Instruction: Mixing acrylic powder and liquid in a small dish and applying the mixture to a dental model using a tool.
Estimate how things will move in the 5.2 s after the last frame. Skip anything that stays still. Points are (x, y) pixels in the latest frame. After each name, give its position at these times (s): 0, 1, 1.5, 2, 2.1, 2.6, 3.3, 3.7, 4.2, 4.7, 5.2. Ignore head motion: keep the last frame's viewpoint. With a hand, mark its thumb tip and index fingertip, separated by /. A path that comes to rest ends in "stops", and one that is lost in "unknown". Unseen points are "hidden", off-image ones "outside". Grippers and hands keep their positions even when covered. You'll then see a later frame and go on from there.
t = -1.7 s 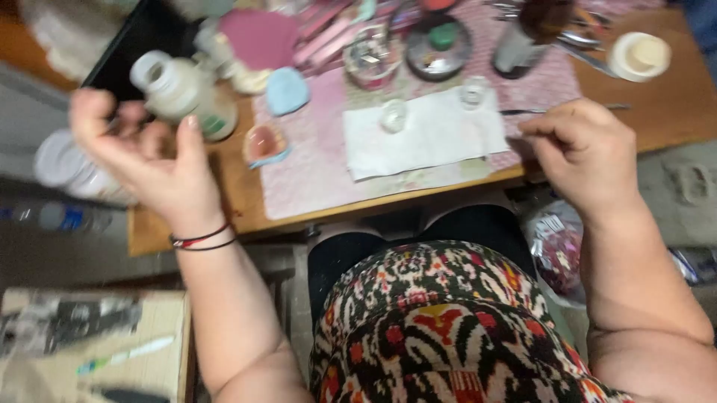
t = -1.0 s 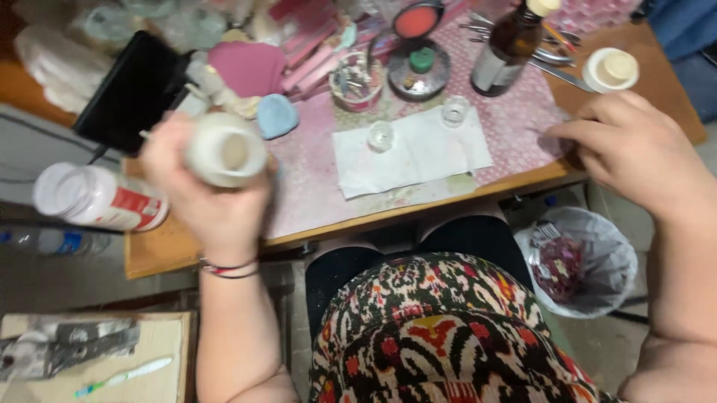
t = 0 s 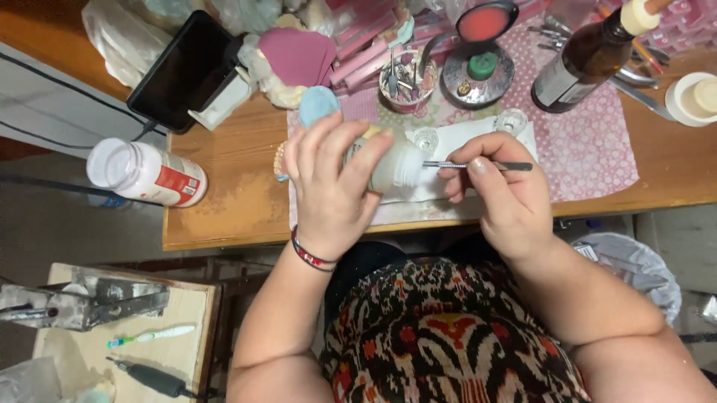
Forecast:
cream plastic bottle with green label: (379, 160) (362, 152) (359, 152) (353, 156) (355, 159) (358, 164) (354, 165) (366, 167) (366, 165) (373, 172) (386, 174)
metal dental spatula: (459, 165) (500, 152) (500, 151) (433, 107) (430, 107) (432, 114) (668, 155) (653, 171) (629, 195) (458, 191) (455, 176)
small glass mixing dish: (425, 141) (425, 141) (425, 141) (427, 137) (425, 139) (424, 159) stops
left hand: (354, 179)/(383, 136) (365, 163)/(360, 128) (356, 165)/(357, 130) (359, 161)/(347, 135) (360, 159)/(347, 138) (363, 166)/(352, 141) (359, 169)/(345, 143) (370, 173)/(358, 145) (372, 182)/(354, 143) (374, 178)/(370, 152) (370, 183)/(393, 152)
right hand: (475, 159)/(461, 159) (544, 147)/(536, 143) (520, 151)/(510, 150) (431, 169)/(448, 155) (426, 151)/(442, 143) (423, 172)/(438, 158) outside/(696, 135) (500, 153)/(493, 142) (564, 175)/(546, 166) (442, 203)/(427, 179) (447, 174)/(447, 175)

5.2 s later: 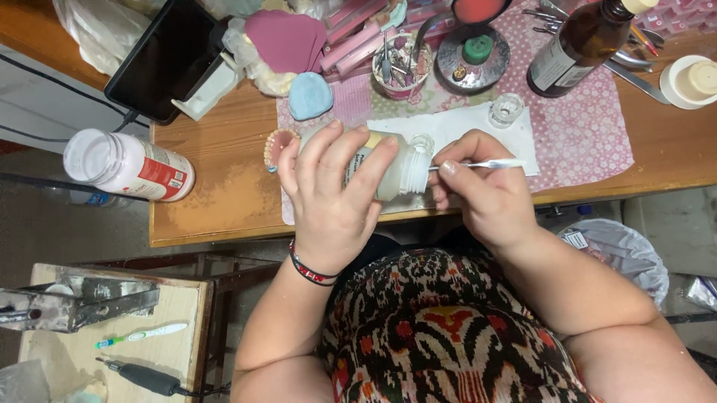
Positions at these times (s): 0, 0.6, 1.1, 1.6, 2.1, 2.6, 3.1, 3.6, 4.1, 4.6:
cream plastic bottle with green label: (381, 166) (353, 157) (356, 157) (376, 160) (370, 160) (352, 156) (360, 158) (194, 107) (208, 100) (208, 100)
white powder jar with red label: (130, 166) (130, 166) (130, 166) (130, 166) (130, 166) (130, 166) (130, 166) (130, 166) (130, 166) (135, 197)
metal dental spatula: (450, 167) (488, 153) (493, 182) (479, 163) (483, 150) (500, 176) (479, 198) (519, 150) (543, 120) (553, 144)
left hand: (365, 175)/(388, 143) (348, 175)/(349, 135) (354, 170)/(350, 136) (388, 167)/(376, 136) (380, 171)/(363, 135) (344, 178)/(343, 135) (361, 178)/(355, 132) (231, 118)/(157, 92) (143, 164)/(26, 198) (200, 197)/(92, 189)
right hand: (442, 165)/(443, 165) (509, 149)/(503, 147) (493, 186)/(492, 181) (483, 157)/(472, 159) (508, 141)/(499, 142) (507, 182)/(500, 176) (490, 211)/(470, 199) (542, 145)/(525, 141) (570, 125)/(559, 141) (533, 174)/(544, 161)

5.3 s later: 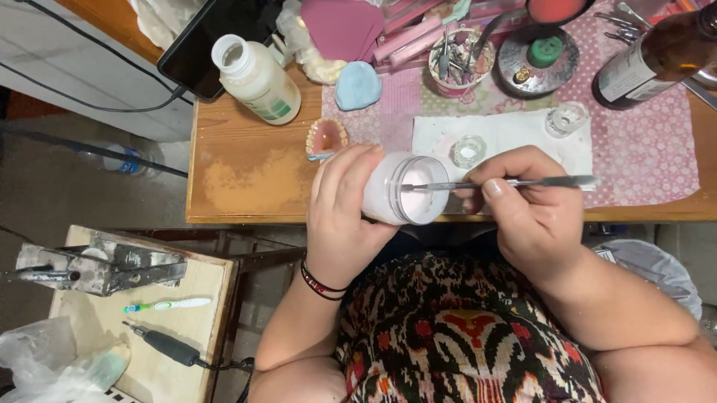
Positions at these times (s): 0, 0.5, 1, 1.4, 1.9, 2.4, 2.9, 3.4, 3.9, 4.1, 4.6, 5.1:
white powder jar with red label: (398, 188) (400, 186) (393, 182) (408, 185) (411, 187) (389, 183) (403, 188) (418, 193) (395, 187) (397, 188) (406, 187) (218, 162)
metal dental spatula: (499, 184) (526, 169) (540, 185) (586, 197) (531, 174) (579, 177) (578, 195) (521, 198) (589, 173) (540, 200) (549, 240) (601, 158)
left hand: (417, 201)/(379, 155) (419, 199)/(379, 150) (413, 197)/(370, 150) (423, 199)/(384, 151) (422, 196)/(390, 151) (410, 194)/(365, 149) (418, 198)/(380, 154) (428, 202)/(396, 157) (408, 195)/(370, 154) (412, 196)/(374, 154) (417, 208)/(383, 151) (271, 172)/(186, 146)
right hand: (491, 178)/(478, 181) (544, 160)/(528, 159) (546, 196)/(536, 190) (602, 192)/(582, 190) (541, 167)/(523, 167) (585, 170)/(577, 169) (595, 201)/(589, 201) (512, 196)/(499, 190) (597, 165)/(584, 166) (537, 205)/(527, 193) (540, 245)/(520, 230) (600, 220)/(590, 152)

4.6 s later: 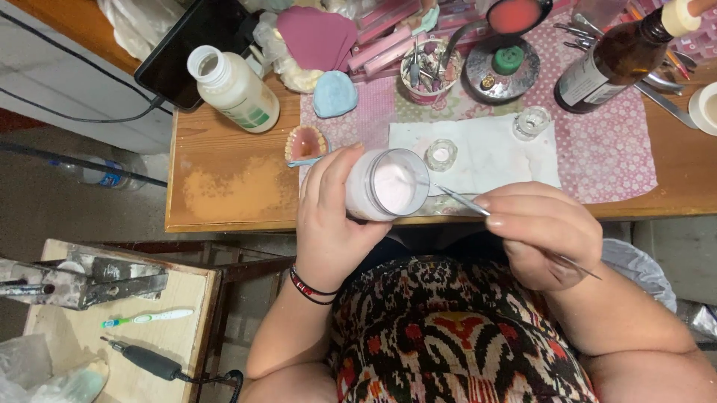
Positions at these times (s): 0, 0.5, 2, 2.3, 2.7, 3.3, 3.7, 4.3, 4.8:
white powder jar with red label: (382, 185) (194, 164) hidden (177, 147) stops
metal dental spatula: (518, 232) (575, 152) (574, 145) stops
small pink pigment bottle: hidden hidden hidden hidden (465, 236) (452, 198) (456, 196) (458, 192) (495, 149)
left hand: (394, 207)/(358, 150) (249, 174)/(162, 149) outside (495, 256)/(495, 245) (452, 237)/(426, 230) (452, 203)/(415, 184) (445, 201)/(432, 177) (440, 196)/(439, 173) (374, 116)/(369, 109)
right hand: (510, 236)/(491, 223) (568, 214)/(556, 148) (622, 174)/(601, 177) (485, 273)/(445, 232) (434, 257)/(429, 231) (427, 206)/(439, 183) (426, 201)/(447, 177) (426, 201)/(450, 178) (468, 160)/(501, 130)

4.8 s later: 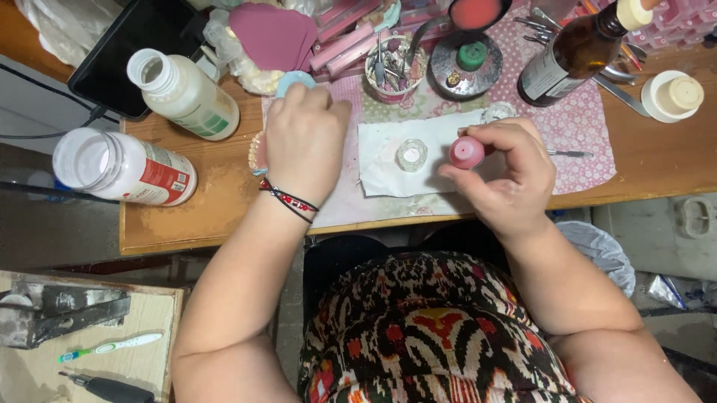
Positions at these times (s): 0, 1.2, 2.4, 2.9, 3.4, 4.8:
small pink pigment bottle: (467, 152) (428, 144) (456, 139) (468, 142) (466, 144) (446, 187)
small white bottle cap: hidden (342, 123) (342, 123) (342, 123) (342, 124) (414, 175)
left hand: (344, 121)/(338, 114) (412, 167)/(410, 137) (409, 174)/(405, 146) (409, 175)/(411, 145) (346, 135)/(345, 111) (430, 185)/(411, 169)
right hand: (441, 164)/(472, 133) (434, 134)/(426, 123) (438, 150)/(456, 117) (448, 152)/(471, 119) (448, 151)/(469, 120) (433, 195)/(439, 162)

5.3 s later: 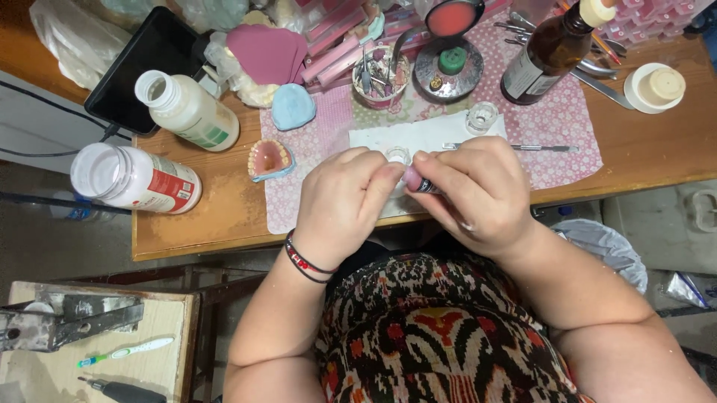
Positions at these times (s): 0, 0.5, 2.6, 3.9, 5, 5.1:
metal dental spatula: (515, 147) (515, 147) (515, 147) (443, 168) (443, 173) (441, 163)
left hand: (393, 169)/(385, 185) (404, 186)/(385, 171) unknown
right hand: (415, 187)/(417, 156) (414, 188)/(417, 164) (538, 161)/(530, 156) (416, 166)/(418, 170) stops

